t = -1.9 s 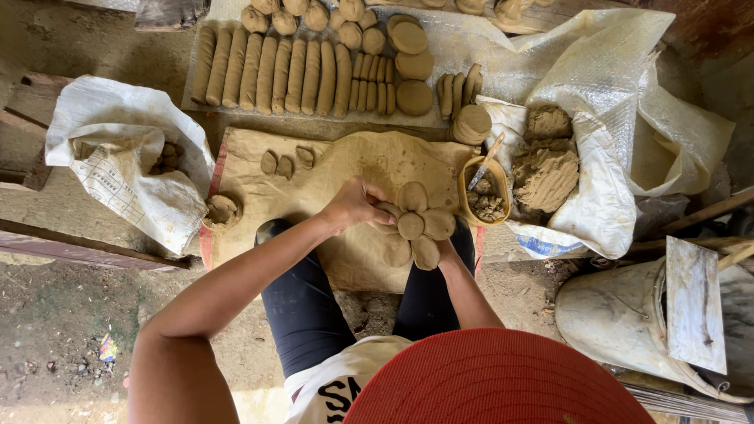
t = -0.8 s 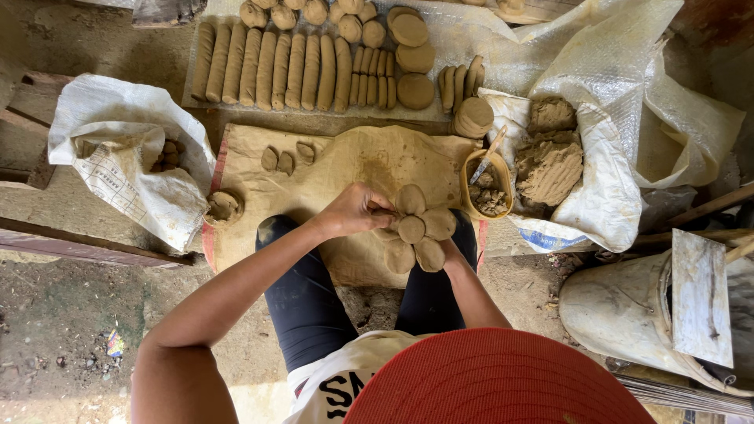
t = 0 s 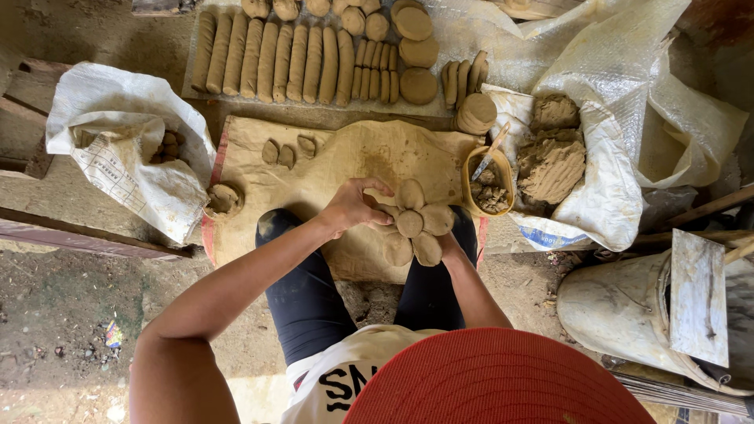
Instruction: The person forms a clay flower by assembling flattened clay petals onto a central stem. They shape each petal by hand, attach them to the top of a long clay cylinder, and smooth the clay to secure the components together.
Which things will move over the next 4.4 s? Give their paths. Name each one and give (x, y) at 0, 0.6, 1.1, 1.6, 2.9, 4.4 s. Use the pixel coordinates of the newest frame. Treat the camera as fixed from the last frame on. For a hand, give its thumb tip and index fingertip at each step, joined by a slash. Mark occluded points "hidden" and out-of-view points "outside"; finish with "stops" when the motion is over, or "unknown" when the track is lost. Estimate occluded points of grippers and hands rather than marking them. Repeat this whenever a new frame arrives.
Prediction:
clay flower with stem: (409, 224) (411, 223) (412, 221) (424, 221) (416, 226) (409, 238)
left hand: (389, 222)/(393, 195) (390, 217)/(396, 198) (396, 213)/(396, 199) (393, 228)/(397, 212) (396, 224)/(397, 216) (398, 221)/(403, 194)

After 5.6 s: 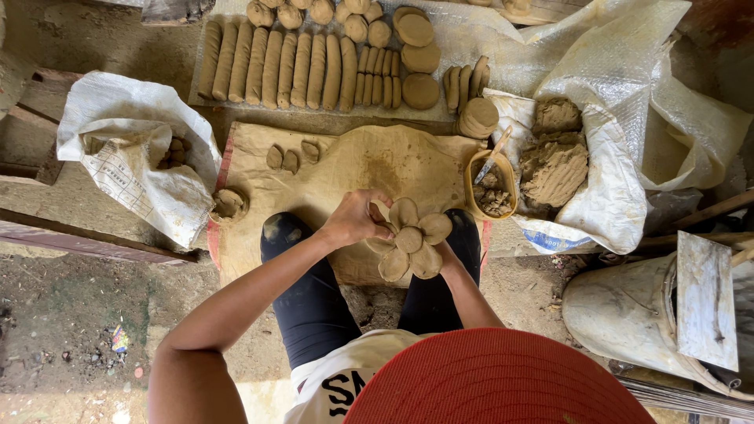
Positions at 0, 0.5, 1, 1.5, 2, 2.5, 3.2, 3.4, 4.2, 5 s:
clay flower with stem: (409, 240) (408, 252) (411, 228) (405, 230) (402, 236) (404, 227) (401, 235) (406, 230) (406, 223) (412, 215)
left hand: (390, 238)/(391, 210) (394, 224)/(432, 214) (390, 222)/(395, 210) (384, 224)/(381, 189) (383, 233)/(382, 189) (387, 216)/(386, 205) (384, 226)/(381, 217) (381, 218)/(384, 211) (384, 214)/(387, 194) (387, 208)/(383, 183)

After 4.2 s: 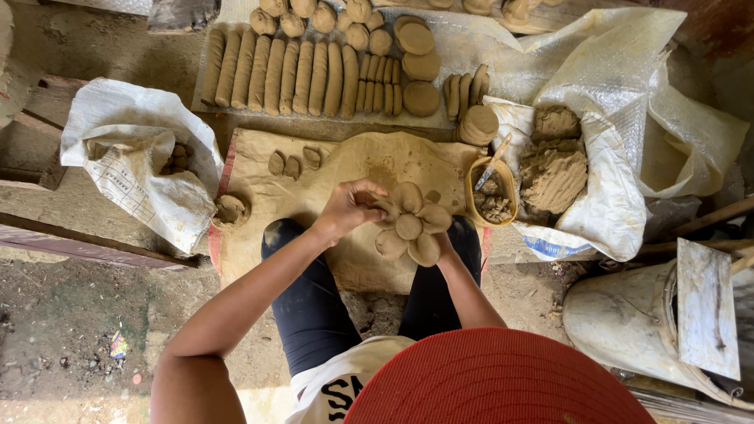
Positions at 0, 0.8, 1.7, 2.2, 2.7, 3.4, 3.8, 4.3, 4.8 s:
left hand: (385, 218)/(388, 197) (388, 212)/(385, 186) (406, 210)/(411, 170) (392, 222)/(393, 205) (388, 222)/(391, 204) (389, 220)/(390, 213) (392, 225)/(392, 216) stops

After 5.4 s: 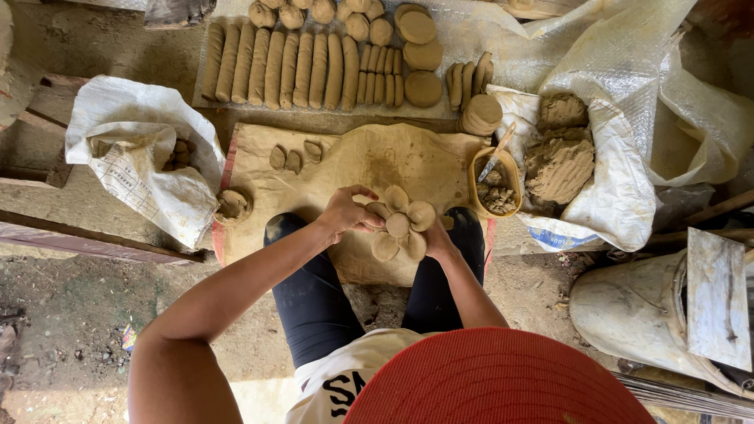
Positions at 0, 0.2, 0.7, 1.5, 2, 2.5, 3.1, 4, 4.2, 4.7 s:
clay flower with stem: (398, 225) (397, 226) (416, 226) (414, 242) (406, 246) (411, 256) (406, 275) (424, 215) (421, 223) (417, 230)
left hand: (382, 226)/(377, 198) (383, 227)/(377, 200) (388, 234)/(393, 193) (389, 241)/(392, 225) (389, 246)/(382, 218) (387, 241)/(399, 201) (377, 249)/(392, 235) (390, 223)/(397, 223) (394, 219)/(398, 210) (401, 226)/(390, 198)

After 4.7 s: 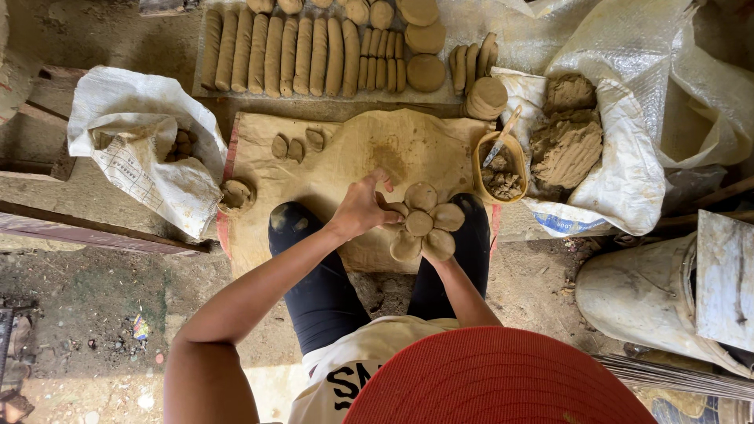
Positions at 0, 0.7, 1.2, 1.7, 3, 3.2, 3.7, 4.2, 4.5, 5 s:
clay flower with stem: (418, 223) (412, 220) (406, 223) (409, 220) (419, 203) (414, 203) (392, 190) (396, 204) stops
left hand: (401, 220)/(390, 191) (396, 211)/(391, 205) (390, 217)/(386, 209) (391, 217)/(390, 207) (390, 210)/(395, 206) (396, 212)/(397, 204) (373, 188)/(400, 197) (372, 196)/(404, 214) (372, 195)/(400, 220) (355, 199)/(404, 219)
right hand: (419, 219)/(414, 214) (424, 212)/(415, 207) (422, 213)/(409, 208) (426, 209)/(410, 205) (398, 208)/(400, 192) (398, 211)/(402, 194) (381, 221)/(385, 200) (401, 247)/(403, 210) (411, 268)/(395, 222) (408, 246)/(395, 221)

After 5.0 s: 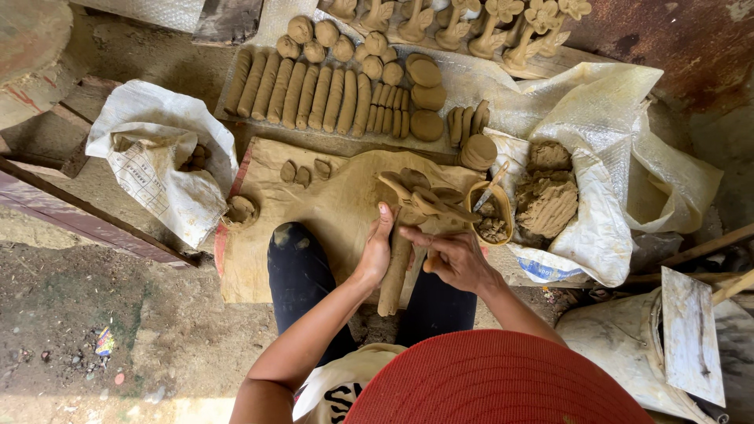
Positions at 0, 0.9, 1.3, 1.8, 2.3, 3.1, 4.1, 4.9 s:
left hand: (380, 203)/(417, 229) (392, 207)/(415, 235) (402, 212)/(421, 243) (399, 218)/(418, 240) (400, 219)/(419, 245) (401, 222)/(422, 251) (398, 225)/(434, 240) (403, 218)/(421, 253)
right hand: (419, 252)/(408, 230) (435, 284)/(409, 254) (422, 227)/(446, 185) (425, 221)/(457, 174) (425, 227)/(453, 180) (435, 231)/(456, 191) (443, 261)/(447, 227) (434, 263)/(431, 227)

